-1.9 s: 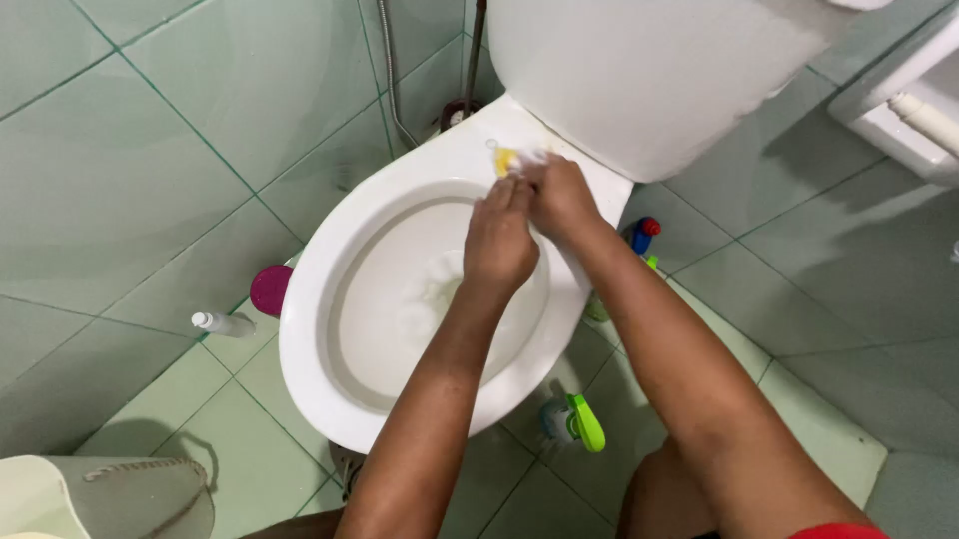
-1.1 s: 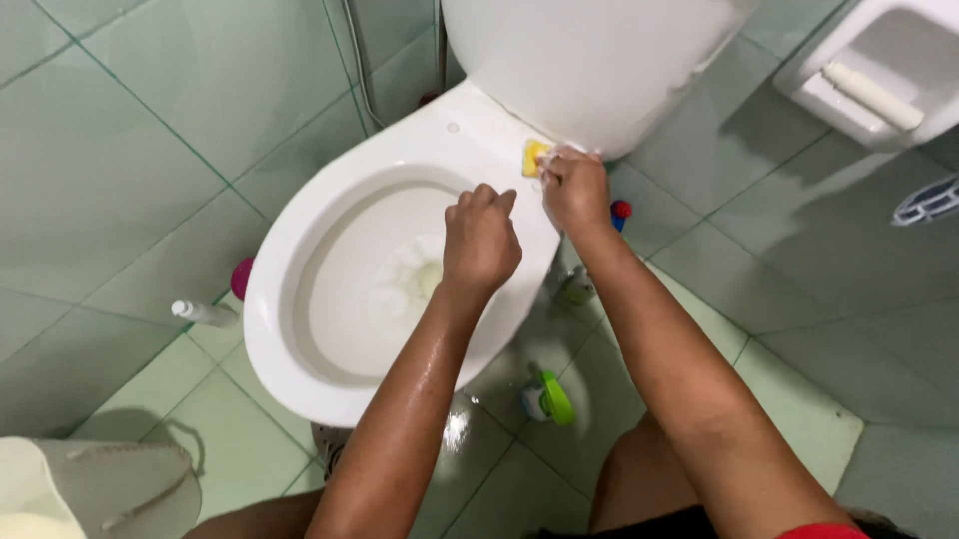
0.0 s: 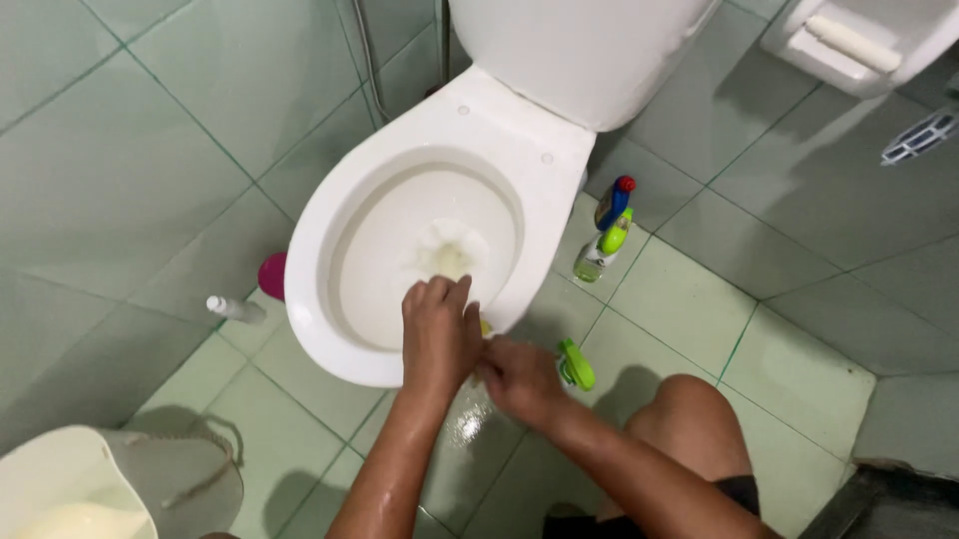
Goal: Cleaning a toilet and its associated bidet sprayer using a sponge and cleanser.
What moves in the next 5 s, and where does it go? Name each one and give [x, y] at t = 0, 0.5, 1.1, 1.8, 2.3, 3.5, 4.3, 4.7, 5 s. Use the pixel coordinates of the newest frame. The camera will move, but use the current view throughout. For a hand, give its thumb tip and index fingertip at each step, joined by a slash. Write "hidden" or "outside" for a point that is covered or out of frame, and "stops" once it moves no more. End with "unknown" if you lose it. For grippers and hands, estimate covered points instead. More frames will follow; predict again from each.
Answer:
yellow and green sponge: [485, 328] [470, 325] [233, 277] [260, 231] hidden [517, 112] [523, 195] [539, 184] [540, 167]
left hand: [473, 308]/[468, 278] [420, 381]/[423, 348] [205, 380]/[193, 351] [244, 296]/[241, 267] [268, 198]/[263, 178] [407, 154]/[400, 131] [487, 213]/[492, 182] [502, 211]/[511, 176] [503, 216]/[518, 176]
right hand: [482, 368]/[479, 362] [472, 355]/[464, 336] [242, 302]/[229, 277] [270, 260]/[252, 241] [290, 211]/[297, 208] [474, 128]/[508, 122] [507, 205]/[509, 200] [510, 196]/[513, 201] [515, 186]/[527, 180]

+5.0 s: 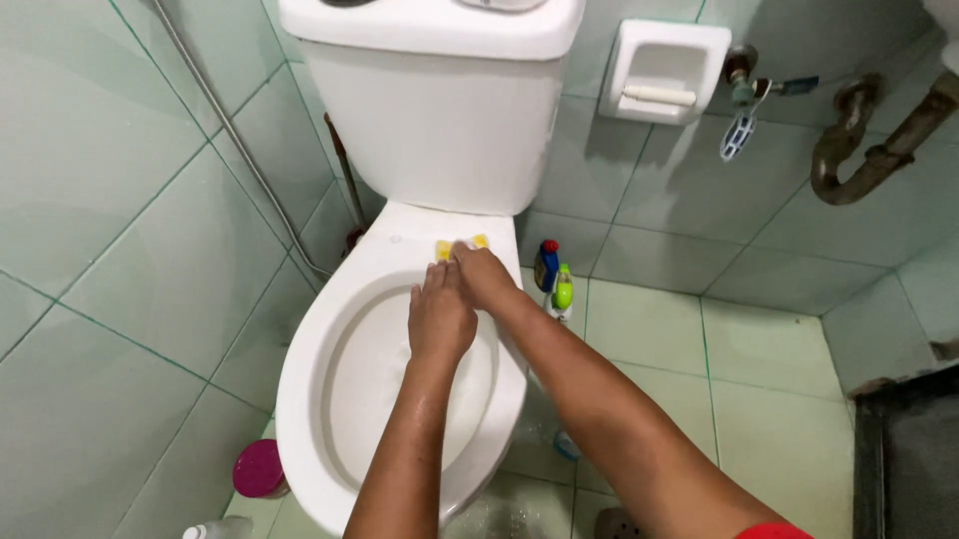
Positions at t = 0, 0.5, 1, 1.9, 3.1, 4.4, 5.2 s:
yellow and green sponge: [462, 247] [459, 250] [453, 241] [455, 230] [477, 357] [407, 489] [229, 438]
left hand: [458, 297]/[451, 261] [440, 287]/[431, 258] [446, 279]/[419, 245] [446, 261]/[432, 237] [476, 397]/[477, 391] outside/[408, 522] [188, 518]/[185, 484]
right hand: [452, 272]/[458, 263] [448, 273]/[454, 256] [447, 282]/[436, 252] [444, 259]/[436, 251] [470, 386]/[473, 376] [412, 533]/[398, 506] [228, 490]/[238, 485]

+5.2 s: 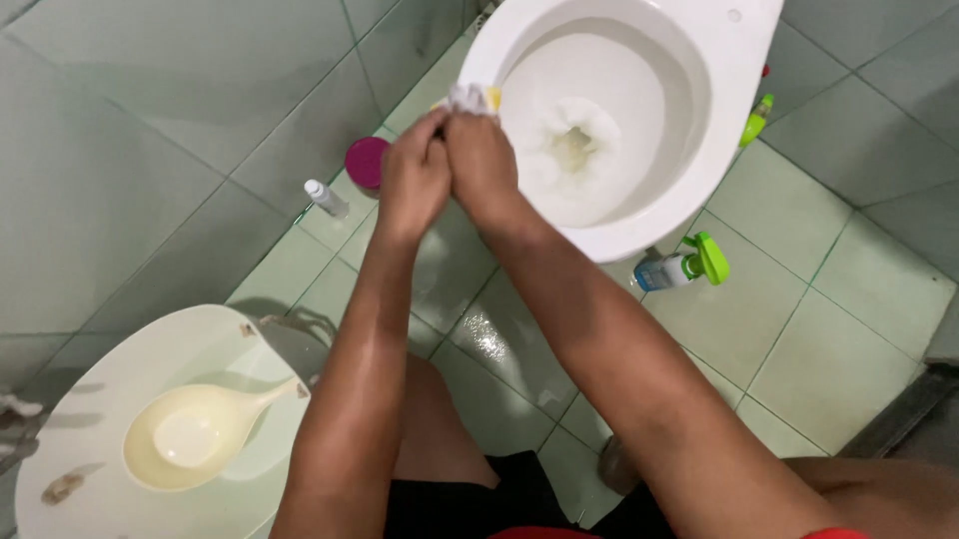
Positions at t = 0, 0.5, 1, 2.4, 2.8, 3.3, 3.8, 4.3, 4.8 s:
yellow and green sponge: [469, 100] [492, 199] [500, 235] [492, 209] [485, 175] [587, 299] [646, 283] [660, 282] [707, 203]
left hand: [434, 143]/[439, 112] [495, 240]/[491, 212] [517, 279]/[510, 257] [505, 247]/[489, 217] [497, 200]/[479, 198] [616, 383]/[586, 321] [638, 363]/[629, 319] [677, 356]/[686, 315] [716, 319]/[716, 282]
right hand: [448, 145]/[452, 148] [482, 247]/[474, 234] [496, 271]/[479, 233] [484, 263]/[476, 221] [466, 220]/[463, 190] [556, 322]/[579, 287] [639, 291]/[683, 280] [647, 288]/[652, 267] [711, 211]/[718, 192]

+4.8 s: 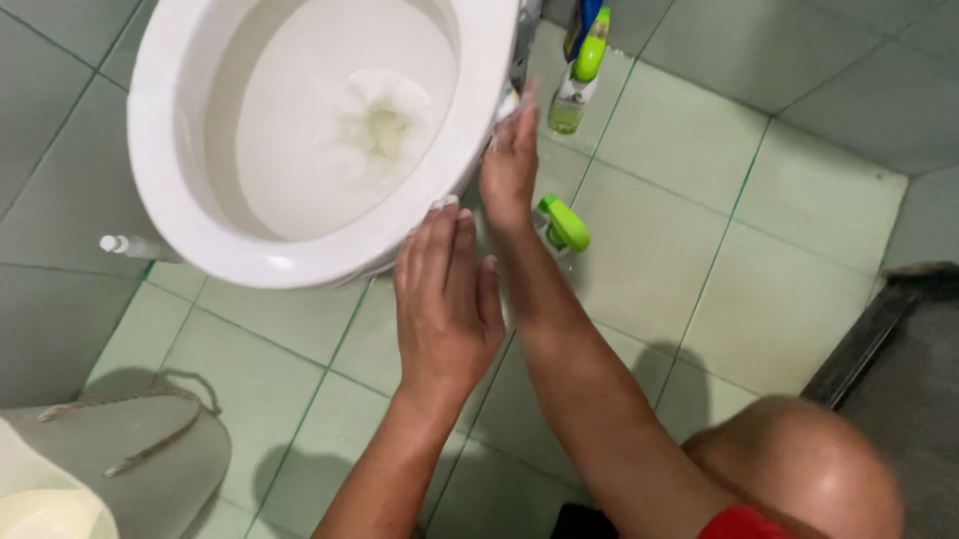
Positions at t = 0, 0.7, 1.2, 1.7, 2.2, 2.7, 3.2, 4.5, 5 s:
yellow and green sponge: [506, 109] [477, 129] [503, 76] [506, 27] [399, 181] [370, 255] [423, 242] [457, 203] [408, 250]
left hand: [485, 261]/[467, 216] [507, 246]/[485, 193] [547, 198]/[511, 144] [573, 224]/[541, 167] [429, 300]/[398, 257] [385, 302]/[369, 284] [417, 272]/[416, 247] [456, 236]/[458, 237] [404, 274]/[404, 261]
right hand: [510, 118]/[519, 91] [476, 153]/[485, 100] [502, 99]/[508, 53] [505, 65]/outside [445, 202]/[447, 167] [393, 288]/[391, 276] [430, 245]/[428, 243] [462, 216]/[461, 205] [421, 252]/[424, 238]

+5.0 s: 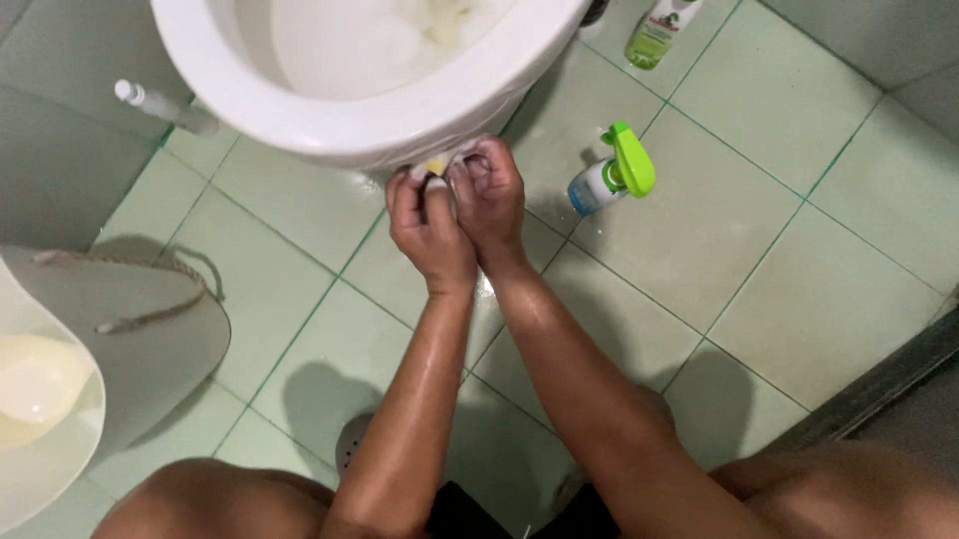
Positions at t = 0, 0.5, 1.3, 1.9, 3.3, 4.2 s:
yellow and green sponge: [442, 162] [421, 167] [490, 105] [547, 53] [326, 134] [403, 199]
left hand: [433, 183]/[435, 170] [435, 225]/[424, 175] [458, 186]/[483, 155] [420, 198]/[450, 168] [151, 104]/[185, 123] [340, 224]/[344, 215]
right hand: [456, 167]/[463, 153] [437, 168]/[450, 148] [604, 47]/[541, 1] [592, 86]/[521, 38] [321, 163]/[285, 129] [421, 215]/[408, 196]

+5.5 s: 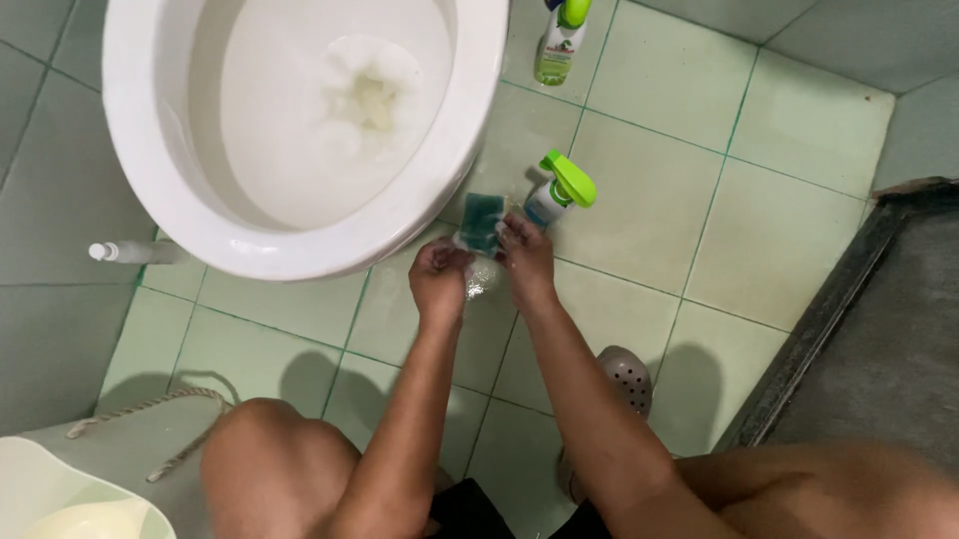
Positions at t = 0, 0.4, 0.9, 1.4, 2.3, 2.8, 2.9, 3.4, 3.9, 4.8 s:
yellow and green sponge: [481, 222] [483, 220] [461, 187] hidden hidden hidden hidden hidden hidden hidden
left hand: [462, 253]/[454, 239] [465, 251]/[455, 233] [434, 270]/[423, 256] [285, 328]/[279, 320] unknown
right hand: [500, 227]/[500, 215] [504, 232]/[504, 212] [465, 264]/[455, 249] [376, 299]/[375, 287] unknown

